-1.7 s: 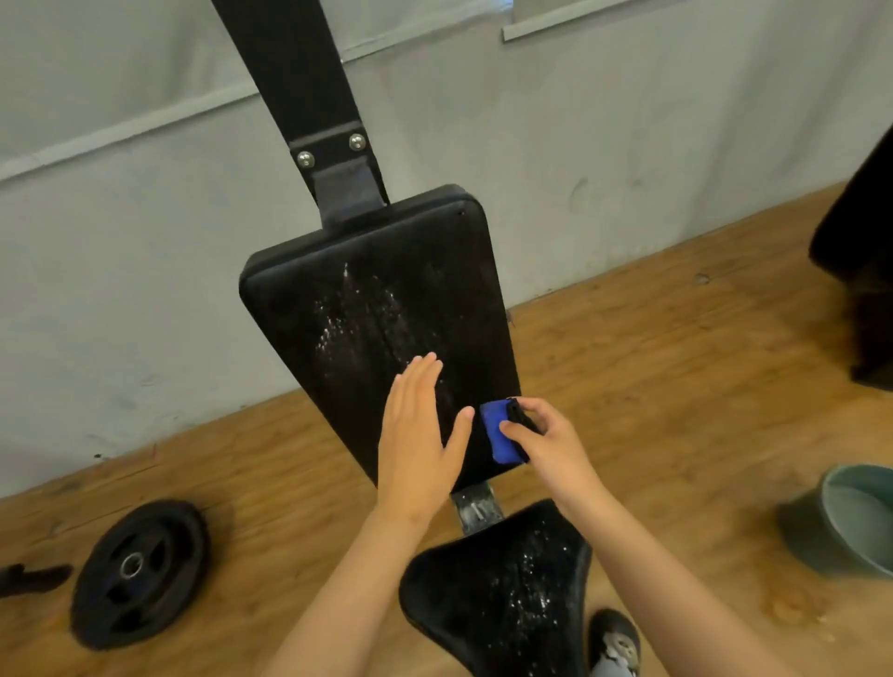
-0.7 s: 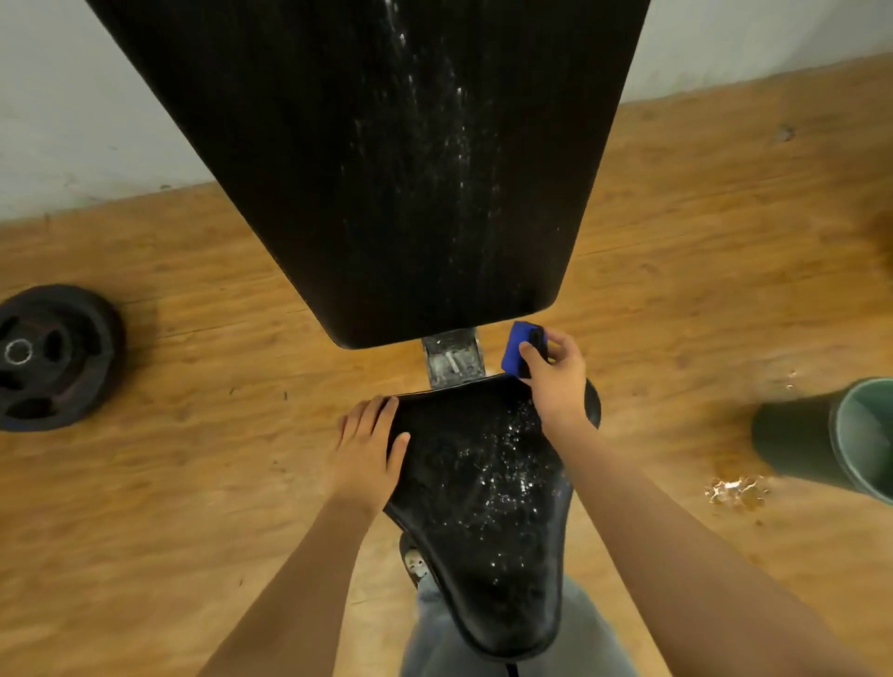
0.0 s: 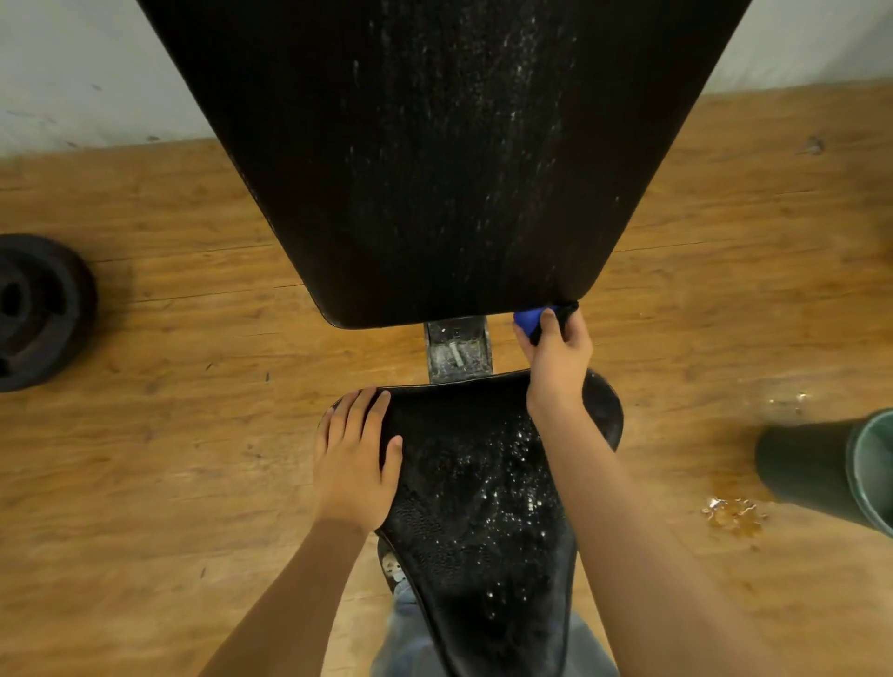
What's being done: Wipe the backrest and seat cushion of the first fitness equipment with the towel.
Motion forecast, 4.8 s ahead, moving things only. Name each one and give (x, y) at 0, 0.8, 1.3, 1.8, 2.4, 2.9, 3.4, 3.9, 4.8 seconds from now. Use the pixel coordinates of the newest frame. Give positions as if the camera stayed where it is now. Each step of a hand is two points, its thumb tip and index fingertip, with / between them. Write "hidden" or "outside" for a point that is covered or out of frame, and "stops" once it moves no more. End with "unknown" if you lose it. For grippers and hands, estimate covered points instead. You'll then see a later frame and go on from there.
blue and black towel: (541, 321) (490, 330) (513, 322) (556, 316) (462, 329) (349, 338) (385, 342) (501, 358) outside
left hand: (394, 431)/(383, 398) (394, 435)/(383, 397) (391, 435)/(384, 397) (389, 437)/(383, 398) (375, 438)/(361, 393) (369, 440)/(353, 390) (368, 439)/(351, 389) (375, 439)/(349, 389) (353, 88)/outside
right hand: (545, 314)/(553, 288) (497, 325)/(498, 300) (519, 315)/(525, 287) (561, 313)/(570, 285) (463, 324)/(473, 299) (352, 333)/(350, 310) (386, 337)/(390, 310) (500, 368)/(504, 337) outside

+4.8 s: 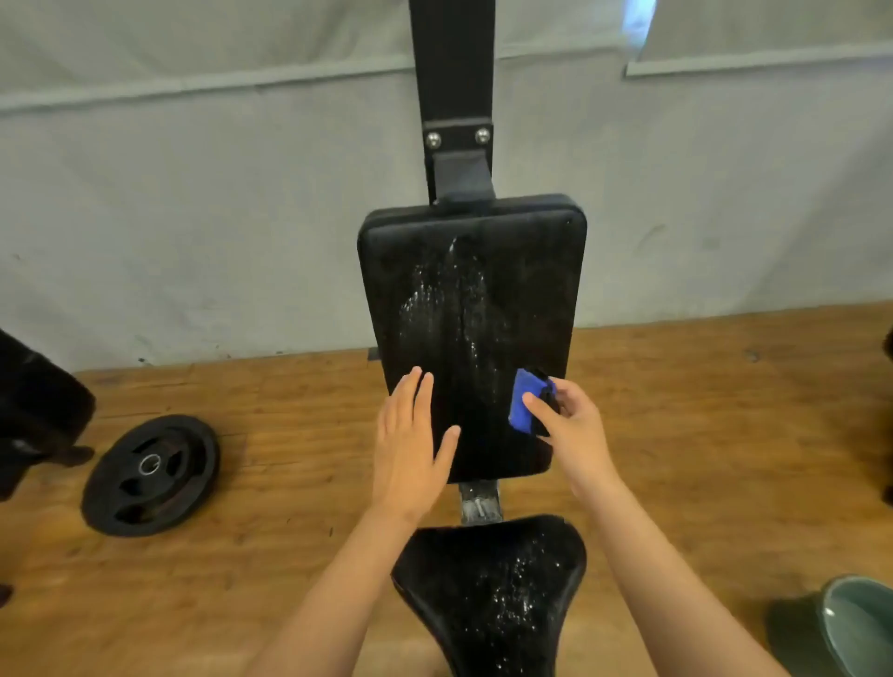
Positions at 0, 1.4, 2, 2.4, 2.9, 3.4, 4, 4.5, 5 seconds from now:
blue and black towel: (532, 402) (590, 204) (570, 204) (513, 255) (530, 211) (543, 217) (507, 240) (435, 255) (406, 238)
left hand: (453, 422)/(426, 372) (405, 193)/(403, 207) (406, 194)/(404, 208) (405, 195)/(403, 209) (405, 196)/(404, 207) (405, 197)/(404, 208) (405, 197)/(407, 203) (371, 199)/(401, 199) (377, 204)/(404, 202)
right hand: (526, 395)/(534, 382) (577, 208)/(598, 175) (552, 206)/(574, 181) (506, 270)/(509, 236) (511, 200)/(535, 206) (532, 201)/(552, 212) (492, 233)/(514, 230) (424, 247)/(442, 247) (395, 226)/(414, 231)

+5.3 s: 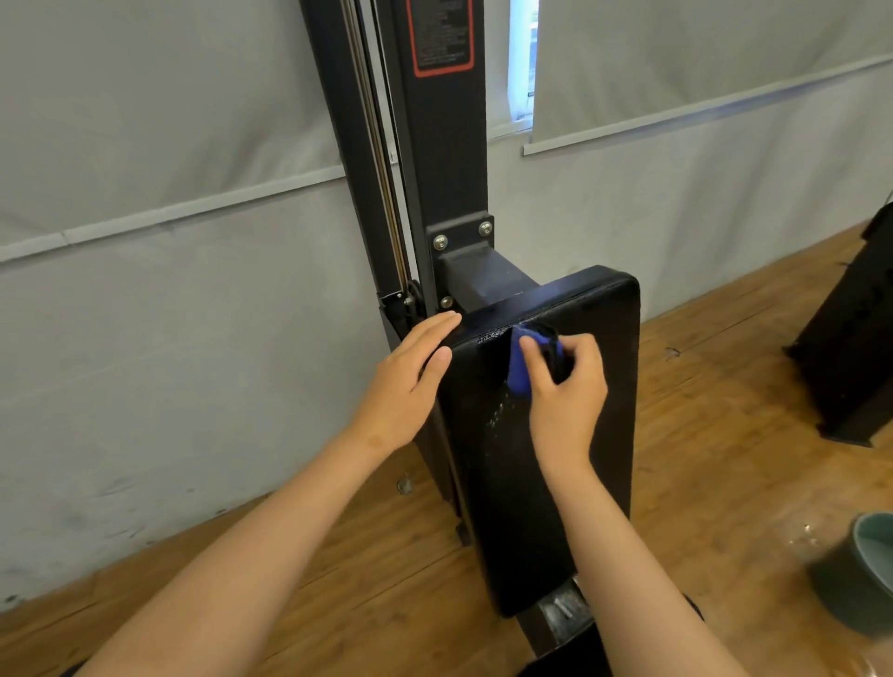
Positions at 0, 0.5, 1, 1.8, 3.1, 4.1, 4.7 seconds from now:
blue and black towel: (534, 359) (466, 397) (477, 400) (564, 362) (629, 370) (616, 364) (593, 399)
left hand: (445, 345)/(455, 311) (414, 365)/(433, 326) (453, 323)/(463, 312) (478, 312)/(479, 313) (491, 322)/(467, 321) stops
right hand: (524, 345)/(540, 346) (449, 392)/(465, 384) (464, 390)/(478, 388) (559, 345)/(570, 351) (625, 352)/(634, 359) (623, 346)/(630, 353) (604, 380)/(610, 395)

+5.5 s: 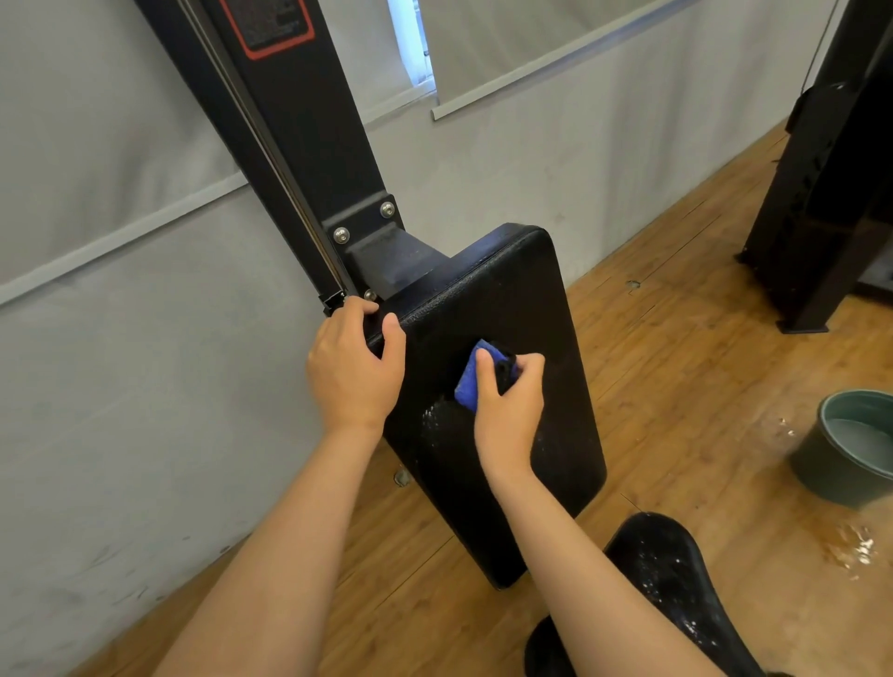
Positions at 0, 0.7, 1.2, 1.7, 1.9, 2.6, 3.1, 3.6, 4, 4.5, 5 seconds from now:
blue and black towel: (483, 374) (460, 395) (473, 441) (447, 432) (455, 449) (434, 479) (425, 464) (484, 477) (551, 448) (575, 442) (572, 428)
left hand: (387, 313)/(379, 312) (387, 315)/(378, 313) (393, 313)/(382, 312) (397, 312)/(381, 313) (395, 313)/(382, 315) (392, 324)/(380, 317) (390, 328)/(378, 315) (403, 386)/(320, 354) (445, 445)/(399, 439) (468, 475)/(426, 467) (469, 481)/(430, 473)
right hand: (487, 353)/(499, 366) (463, 372)/(476, 383) (472, 417)/(486, 431) (438, 414)/(455, 423) (450, 427)/(464, 440) (421, 465)/(439, 468) (411, 447)/(432, 452) (467, 468)/(487, 460) (538, 449)/(547, 432) (563, 438)/(573, 427) (565, 423)/(575, 412)

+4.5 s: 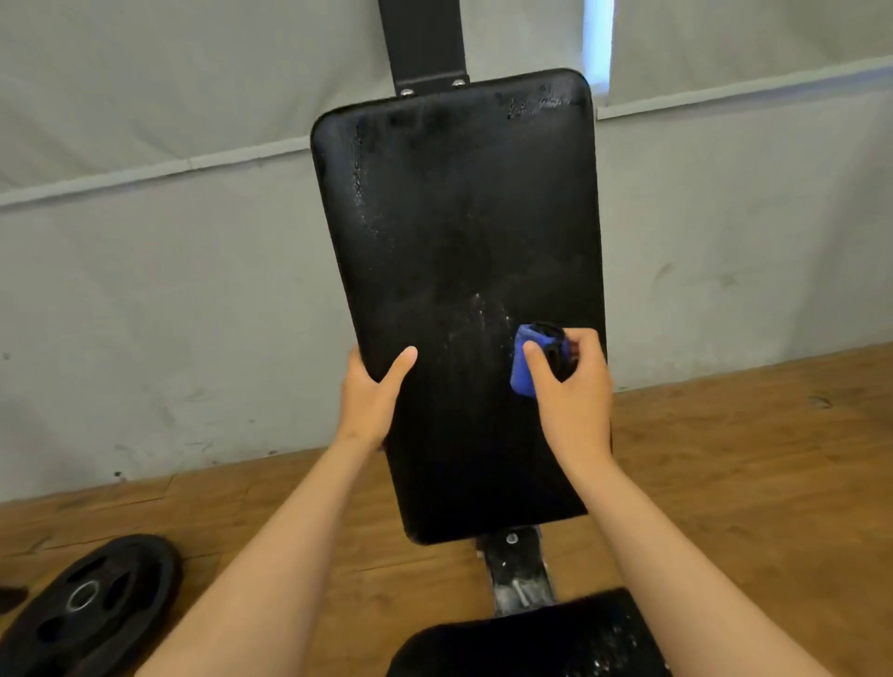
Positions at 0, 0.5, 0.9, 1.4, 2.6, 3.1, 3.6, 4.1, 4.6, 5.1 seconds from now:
blue and black towel: (541, 359) (549, 348) (593, 240) (604, 256) (511, 329) (455, 341) (473, 272) (435, 319) (395, 356) (361, 340)
left hand: (410, 347)/(384, 335) (409, 354)/(387, 347) (408, 358)/(385, 356) (407, 360)/(388, 358) (406, 362)/(387, 355) (405, 361)/(386, 363) (404, 362)/(383, 355) (398, 414)/(389, 392) stops
right hand: (527, 346)/(546, 339) (539, 333)/(558, 327) (575, 231)/(593, 220) (591, 254)/(602, 235) (496, 336)/(503, 306) (445, 354)/(451, 326) (459, 276)/(473, 255) (421, 325)/(430, 300) (377, 366)/(387, 340) (340, 350)/(353, 328)

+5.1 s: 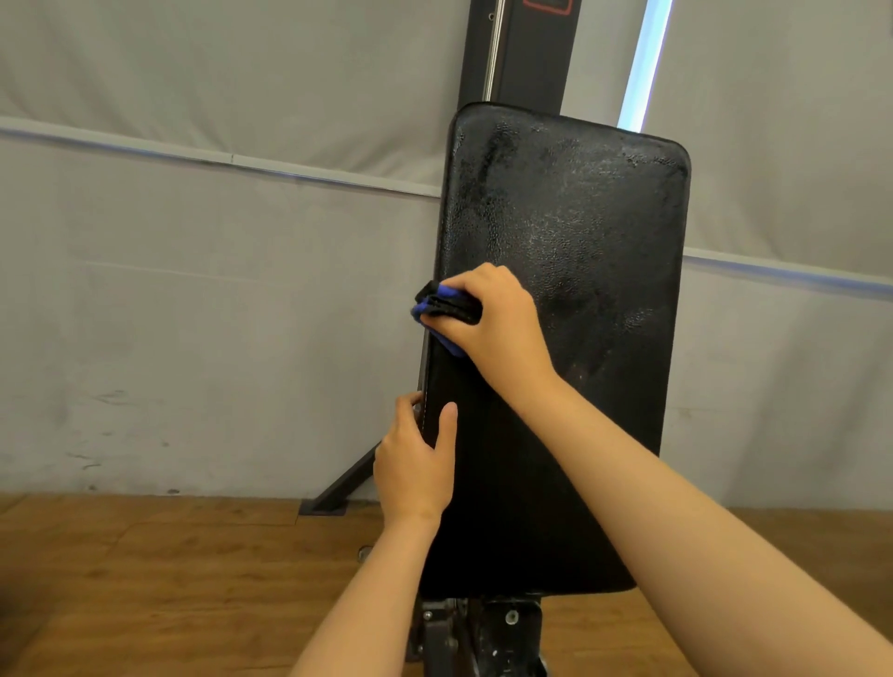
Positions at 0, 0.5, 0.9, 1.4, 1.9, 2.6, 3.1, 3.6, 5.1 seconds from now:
blue and black towel: (445, 311) (472, 309) (481, 397) (495, 443) (609, 365) (626, 396) (655, 389) (659, 490) (539, 516)
left hand: (453, 405)/(427, 393) (437, 445)/(423, 437) (435, 451)/(425, 446) (431, 452)/(420, 443) (432, 451)/(420, 442) (435, 454)/(421, 446) (433, 454)/(422, 450) (426, 451)/(418, 453) (433, 457)/(422, 451)
right hand: (421, 314)/(439, 297) (453, 309)/(469, 291) (460, 402)/(472, 376) (480, 453)/(485, 420) (595, 358)/(611, 348) (612, 395)/(626, 374) (645, 390)/(652, 367) (647, 492)/(650, 467) (526, 523)/(535, 494)

